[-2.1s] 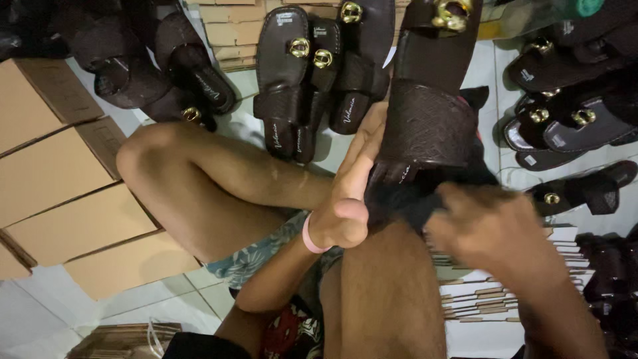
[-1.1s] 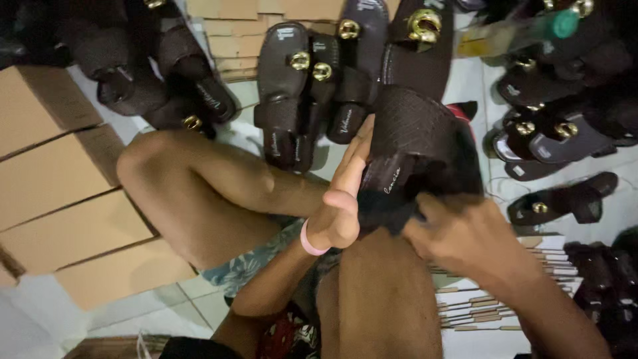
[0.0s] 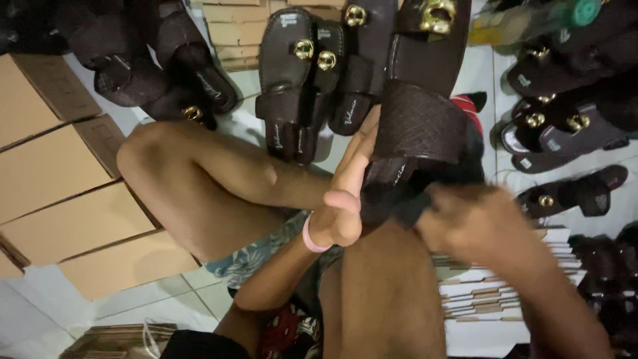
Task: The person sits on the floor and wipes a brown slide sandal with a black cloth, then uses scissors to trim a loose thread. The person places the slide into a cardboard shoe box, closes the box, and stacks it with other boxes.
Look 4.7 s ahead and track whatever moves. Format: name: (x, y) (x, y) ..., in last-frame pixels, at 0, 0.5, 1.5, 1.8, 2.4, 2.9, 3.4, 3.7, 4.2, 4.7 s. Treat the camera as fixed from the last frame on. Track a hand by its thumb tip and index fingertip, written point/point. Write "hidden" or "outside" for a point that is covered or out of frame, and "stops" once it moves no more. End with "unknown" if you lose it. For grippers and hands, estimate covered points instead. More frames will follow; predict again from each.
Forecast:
brown slide sandal with gold ornament: (421, 108) (430, 109) (421, 103) (430, 105) (411, 98) (364, 105) (330, 165) (285, 207) (282, 166) (288, 153)
black cloth with red print: (429, 187) (440, 187) (439, 188) (445, 188) (433, 186) (406, 203) (360, 223) stops
left hand: (334, 196)/(390, 114) (334, 199)/(390, 115) (321, 174)/(392, 114) (325, 174)/(398, 114) (333, 167)/(384, 110) (379, 141)/(395, 118) (345, 165)/(351, 145) (333, 170)/(350, 132) (311, 157)/(301, 125) (324, 171)/(309, 146)
right hand: (442, 222)/(443, 220) (452, 209)/(452, 201) (452, 196)/(460, 200) (455, 193)/(443, 179) (424, 204)/(431, 206) (471, 187)/(476, 185) (510, 194)/(522, 187) (435, 96)/(418, 67) (480, 98)/(461, 72) (501, 102)/(470, 103)

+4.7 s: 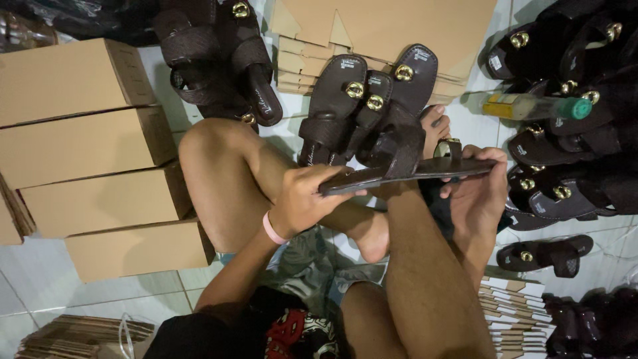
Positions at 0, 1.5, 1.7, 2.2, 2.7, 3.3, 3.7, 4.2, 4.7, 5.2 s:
brown slide sandal with gold ornament: (409, 170) (352, 5) outside stops
brown slide sandal with gold ornament: (331, 110) (335, 107) (344, 114) (399, 155) (404, 157) (407, 149) (344, 89) outside outside outside
brown slide sandal with gold ornament: (366, 120) (366, 120) (366, 120) (366, 120) (366, 120) (366, 120) (366, 120) (366, 120) (364, 122) (412, 182)
left hand: (359, 193)/(350, 169) (342, 168)/(311, 114) (333, 151)/(318, 120) (359, 196)/(319, 137) (336, 163)/(343, 149) (363, 175)/(375, 171) (333, 129)/(314, 102) outside (354, 162)/(318, 122) (324, 200)/(340, 238)
right hand: (508, 164)/(483, 161) (450, 44)/(476, 22) (416, 102)/(422, 87) (455, 124)/(476, 94) (489, 140)/(488, 114) (444, 130)/(481, 90) (440, 137)/(439, 117) (427, 142)/(423, 127) (392, 113)/(409, 84) (456, 172)/(487, 144)

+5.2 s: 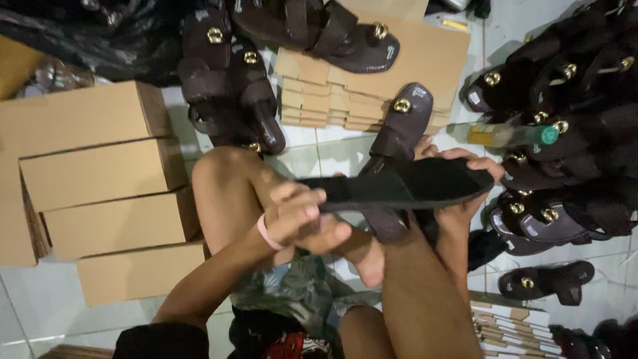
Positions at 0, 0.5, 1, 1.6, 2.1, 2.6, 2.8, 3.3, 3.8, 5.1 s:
brown slide sandal with gold ornament: (394, 189) (401, 197) (386, 177) (411, 183) (368, 154) (359, 150) (355, 156) stops
brown slide sandal with gold ornament: (399, 132) (399, 132) (399, 132) (399, 132) (399, 132) (439, 139) (462, 142) (458, 164) (461, 164) (430, 178)
left hand: (320, 213)/(334, 244) (346, 223)/(362, 241) (361, 206)/(353, 180) (348, 230)/(342, 191) (310, 170)/(316, 161) (351, 190)/(346, 141) (366, 216)/(348, 158) (401, 242)/(404, 189) (397, 243)/(402, 193) (354, 202)/(380, 200)
right hand: (443, 192)/(470, 167) (460, 167)/(489, 168) (455, 158)/(446, 156) (470, 173)/(484, 136) (410, 150)/(434, 116) (438, 164)/(452, 153) (446, 170)/(467, 166) (426, 187)/(448, 186) (423, 190)/(445, 182) (467, 195)/(517, 152)

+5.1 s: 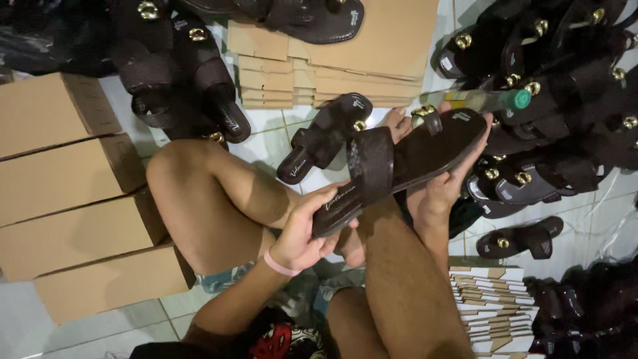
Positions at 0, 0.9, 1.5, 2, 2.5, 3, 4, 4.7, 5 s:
brown slide sandal with gold ornament: (299, 15) (299, 15) (299, 15) (299, 15) (299, 15) (299, 15) (262, 32) hidden hidden
brown slide sandal with gold ornament: (244, 6) (244, 6) (244, 6) (244, 6) (244, 6) (244, 6) (229, 38) hidden hidden
brown slide sandal with gold ornament: (324, 138) (324, 138) (333, 127) (363, 61) (312, 2) (100, 61) (130, 64) (134, 91) (115, 65)
brown slide sandal with gold ornament: (399, 168) (390, 178) (446, 205) (514, 171) (399, 193) (160, 132) (187, 138) stops
left hand: (328, 188)/(356, 182) (320, 189)/(343, 197) (316, 149)/(315, 117) (378, 138)/(363, 108) (333, 111)/(289, 75) (81, 69)/(68, 45) (179, 136)/(180, 120) (139, 127)/(67, 118) (110, 60)/(34, 39)
right hand: (442, 172)/(491, 120) (465, 174)/(485, 125) (509, 237)/(529, 227) (572, 229)/(627, 237) (399, 234)/(439, 217) (332, 124)/(339, 73) (253, 96)/(248, 84) (325, 189)/(324, 179) (379, 173)/(381, 164)

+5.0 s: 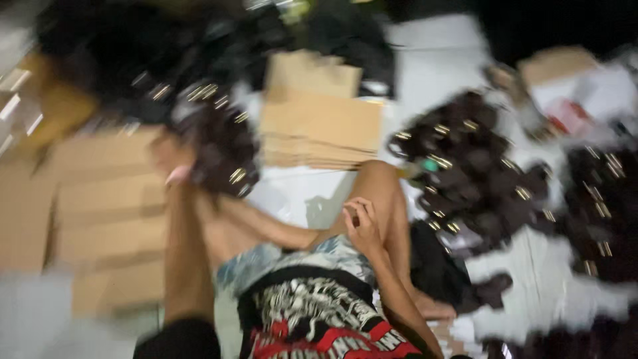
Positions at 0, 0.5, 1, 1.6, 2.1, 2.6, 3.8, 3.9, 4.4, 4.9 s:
black cloth with red print: (439, 269) (439, 269) (439, 269) (439, 269) (439, 269) (439, 269) (435, 264) (433, 260) (409, 243) (423, 248)
brown slide sandal with gold ornament: hidden (486, 153) (486, 153) (488, 155) (508, 113) (547, 168) (317, 182) (317, 177) (313, 169) (322, 180)
left hand: (192, 124)/(158, 111) (355, 161)/(357, 152) (383, 200)/(382, 184) (385, 195)/(378, 185) (391, 193)/(383, 185) (393, 189)/(387, 181) (286, 173)/(335, 177) (288, 170)/(337, 175) (283, 172)/(337, 177) (320, 194)/(339, 182)
right hand: (347, 212)/(349, 206) (468, 164)/(487, 158) (439, 163)/(472, 154) (492, 143)/(508, 145) (496, 113)/(541, 108) (531, 163)/(567, 156) (424, 265)/(434, 251) (427, 259)/(430, 251) (415, 252)/(434, 229) (429, 264)/(437, 251)

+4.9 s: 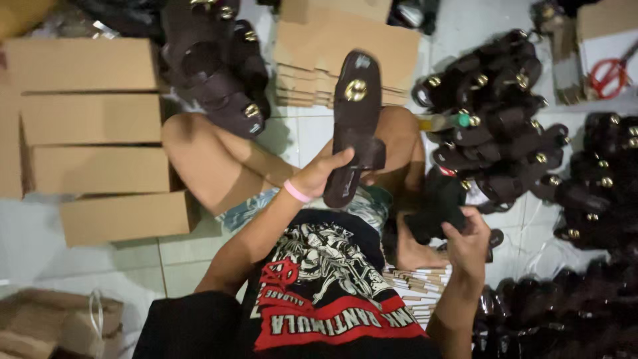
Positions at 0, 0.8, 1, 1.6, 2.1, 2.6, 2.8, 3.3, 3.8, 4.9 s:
black cloth with red print: (439, 207) (406, 196) (399, 193) (417, 184) (421, 190) (421, 190) (421, 190) (421, 190) (443, 217) (438, 168)
brown slide sandal with gold ornament: (354, 130) (341, 163) (330, 154) (324, 143) (383, 163) (373, 160) (372, 160) (367, 161) (370, 168) (368, 151)
left hand: (352, 147)/(370, 133) (345, 182)/(356, 162) (334, 173)/(346, 155) (330, 165)/(342, 143) (387, 194)/(386, 184) (381, 182)/(382, 166) (380, 181)/(381, 164) (372, 182)/(369, 155) (366, 182)/(369, 159) (367, 161)/(364, 139)
right hand: (441, 222)/(452, 211) (409, 236)/(419, 235) (391, 227)/(398, 209) (446, 199)/(446, 194) (394, 220)/(381, 216) (420, 224)/(417, 221) (406, 226)/(407, 219) (424, 216)/(417, 209) (445, 267)/(446, 264) (443, 119)/(458, 117)

